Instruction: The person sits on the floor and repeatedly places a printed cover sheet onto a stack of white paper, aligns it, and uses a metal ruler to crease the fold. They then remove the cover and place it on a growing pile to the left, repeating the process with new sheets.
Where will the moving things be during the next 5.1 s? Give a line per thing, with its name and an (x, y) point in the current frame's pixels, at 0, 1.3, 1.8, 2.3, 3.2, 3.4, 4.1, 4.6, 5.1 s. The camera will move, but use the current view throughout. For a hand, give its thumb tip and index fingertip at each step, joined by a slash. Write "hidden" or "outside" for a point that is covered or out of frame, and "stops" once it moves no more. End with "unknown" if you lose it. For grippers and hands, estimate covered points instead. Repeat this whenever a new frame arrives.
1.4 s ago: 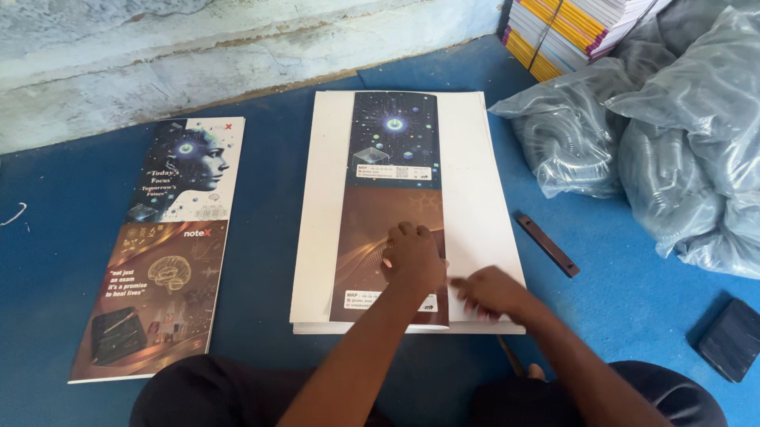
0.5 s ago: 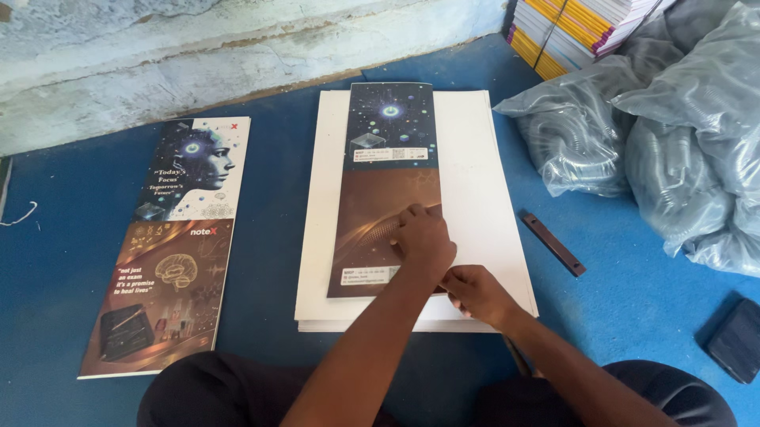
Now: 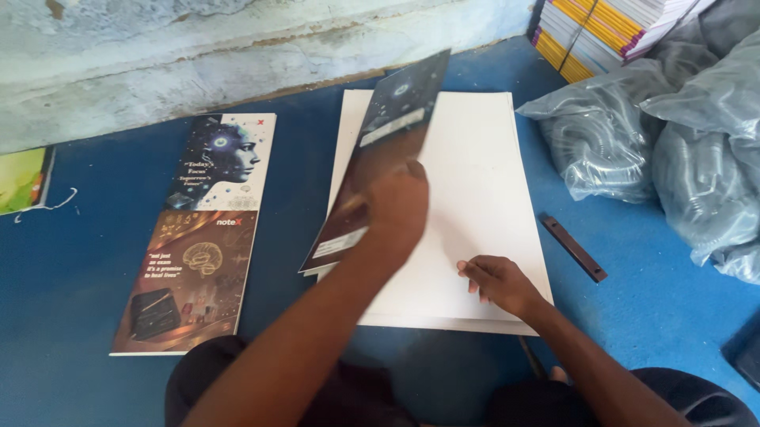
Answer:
printed notebook cover sheet: (378, 164) (205, 222) (199, 225) stops
printed notebook cover sheet: (442, 204) (429, 197) (429, 198) (431, 198) (460, 202) (454, 199) (455, 185) (441, 187) (430, 186)
left hand: (411, 188)/(404, 162) (131, 264)/(118, 244) (227, 231)/(228, 219) (332, 234)/(321, 222) (364, 241)/(358, 223) (374, 237)/(368, 221) (374, 245)/(375, 229) (402, 204)/(398, 219) (391, 204)/(386, 214)
right hand: (459, 264)/(463, 282) (512, 256)/(539, 264) (515, 256)/(535, 258) (532, 238)/(541, 238) (556, 216)/(556, 212) (525, 198)/(536, 198) (427, 211)/(424, 188) (415, 218)/(414, 194) (430, 178)/(445, 141)

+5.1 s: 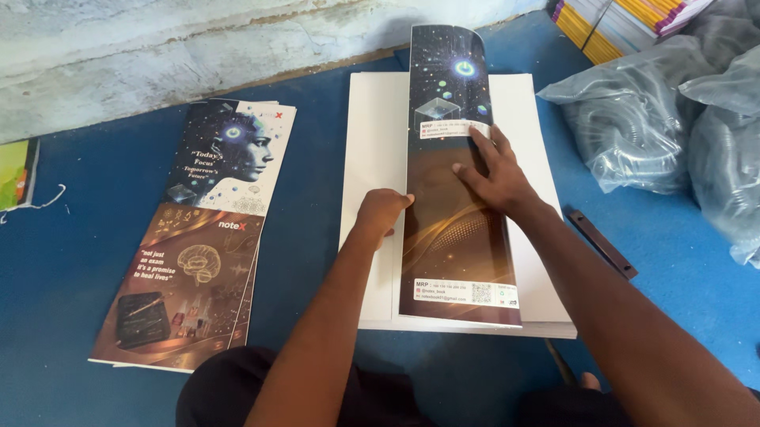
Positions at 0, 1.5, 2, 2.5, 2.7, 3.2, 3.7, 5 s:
dark brown flat ruler: (601, 243) (601, 243) (601, 243) (601, 243) (601, 243) (601, 243) hidden (488, 206)
left hand: (412, 197)/(406, 207) (404, 206)/(397, 207) (405, 193)/(407, 180) (429, 219)/(418, 192) (431, 225)/(433, 167) (428, 221)/(431, 177) (423, 226)/(429, 179) (423, 227)/(429, 180)
right hand: (457, 169)/(473, 129) (440, 189)/(455, 149) (441, 187)/(457, 149) (446, 173)/(472, 139) (449, 175)/(474, 145) (452, 177)/(473, 152) (565, 204)/(565, 185) (504, 221)/(471, 202)

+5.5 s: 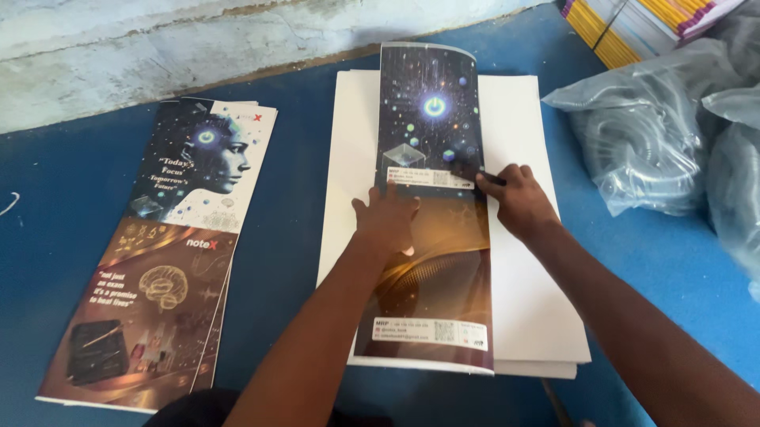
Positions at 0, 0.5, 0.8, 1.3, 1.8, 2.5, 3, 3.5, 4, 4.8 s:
dark brown flat ruler: (499, 181) (484, 110) (477, 92) (477, 141) (477, 276) (481, 395) (521, 335) (606, 277) (607, 319) (607, 319)
left hand: (408, 256)/(417, 201) (411, 253)/(420, 196) (405, 247)/(416, 198) (410, 253)/(418, 196) (406, 252)/(415, 196) (402, 251)/(414, 195) (409, 249)/(413, 195) (400, 246)/(405, 237) (403, 298)/(395, 266) (406, 292)/(400, 256)
right hand: (507, 197)/(478, 179) (505, 127)/(481, 108) (493, 109)/(476, 93) (499, 152)/(469, 140) (505, 281)/(466, 258) (521, 383)/(467, 360) (533, 322)/(503, 304) (601, 280)/(599, 252) (509, 280)/(521, 260) (477, 288)/(490, 260)

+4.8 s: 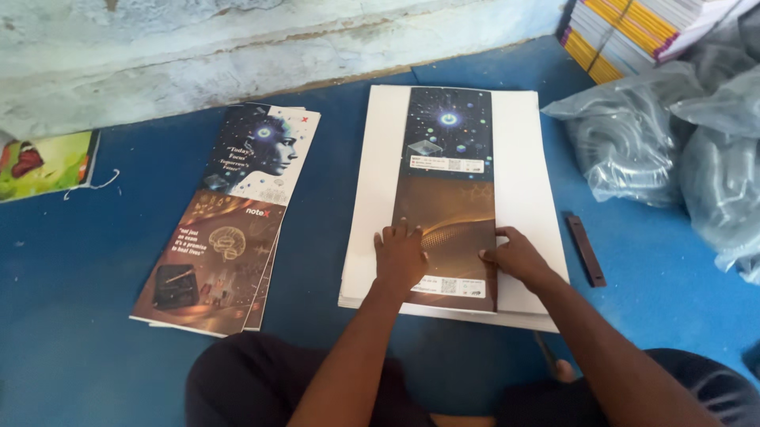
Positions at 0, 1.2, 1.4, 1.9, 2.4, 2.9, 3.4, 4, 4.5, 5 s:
printed notebook cover sheet: (446, 191) (351, 148) (312, 154) (254, 188) (244, 201) stops
printed notebook cover sheet: (520, 198) (520, 198) (520, 198) (520, 198) (453, 191) (452, 193) (453, 191) (466, 192) (498, 196) (480, 194)
left hand: (422, 256)/(418, 227) (325, 134)/(318, 129) (264, 150)/(261, 137) (198, 202)/(205, 181) (211, 239)/(197, 204) (325, 218)/(326, 206) (350, 228)/(339, 221) (363, 225)/(359, 224) (399, 230)/(389, 231) (411, 232)/(399, 232)
right hand: (482, 253)/(494, 234) (448, 217)/(442, 205) (462, 220)/(461, 219) (510, 246)/(534, 229) (527, 254)/(564, 255) (531, 252)/(566, 242) (553, 243)/(569, 240) (561, 239)/(580, 230) (606, 226)/(614, 207) (517, 189)/(538, 171)

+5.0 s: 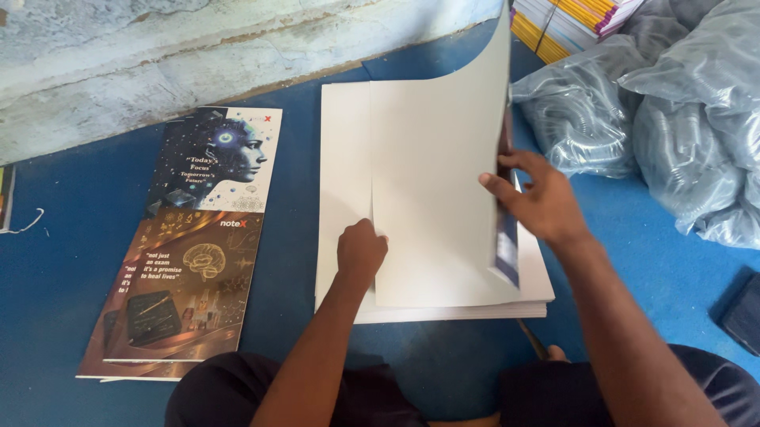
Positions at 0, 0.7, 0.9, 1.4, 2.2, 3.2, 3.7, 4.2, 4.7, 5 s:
printed notebook cover sheet: (449, 190) (441, 172) (432, 172) (433, 172) (426, 184) stops
left hand: (385, 237)/(373, 239) (390, 179)/(394, 207) (407, 196)/(398, 212) (401, 200)/(381, 214) (388, 217)/(374, 218) (385, 212)/(374, 214) (385, 208)/(386, 203) (410, 224)/(396, 188) (406, 230)/(402, 187) (402, 233)/(400, 191)
right hand: (486, 182)/(503, 161) (426, 229)/(411, 205) (409, 219)/(400, 203) (435, 173)/(451, 131) (420, 191)/(439, 150) (414, 196)/(434, 155) (414, 196)/(433, 157) (421, 191)/(432, 159) (421, 198)/(445, 163) (440, 184)/(447, 167)

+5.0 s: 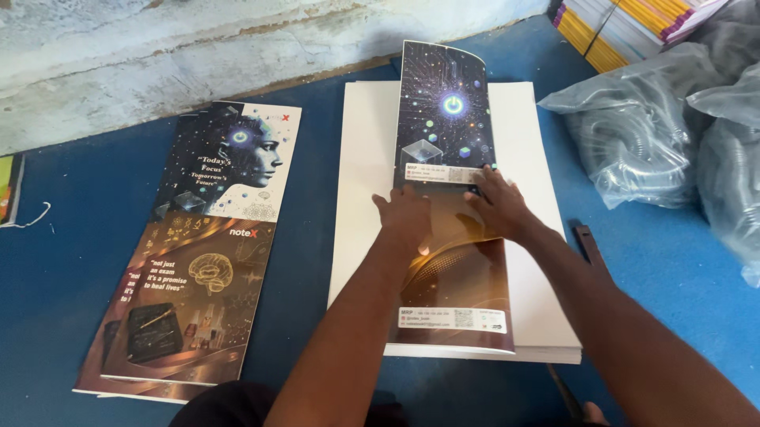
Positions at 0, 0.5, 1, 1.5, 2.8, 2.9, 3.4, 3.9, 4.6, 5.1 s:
dark brown flat ruler: (591, 251) (619, 279) (614, 262) (515, 226) (480, 128) (480, 118) (474, 81) (473, 87) (487, 155) (487, 207)
left hand: (422, 249)/(422, 202) (420, 255)/(420, 206) (423, 253)/(422, 200) (424, 240)/(419, 200) (421, 236)/(426, 193) (424, 231)/(429, 192) (423, 232)/(428, 192) (433, 230)/(427, 195) (423, 243)/(429, 196) (423, 223)/(429, 194)
right hand: (468, 197)/(476, 176) (586, 241)/(581, 234) (604, 268)/(607, 256) (517, 227)/(500, 209) (500, 153)/(482, 142) (497, 150)/(481, 137) (491, 117)/(483, 101) (508, 113)/(485, 103) (486, 183)/(480, 166) (490, 222)/(477, 206)

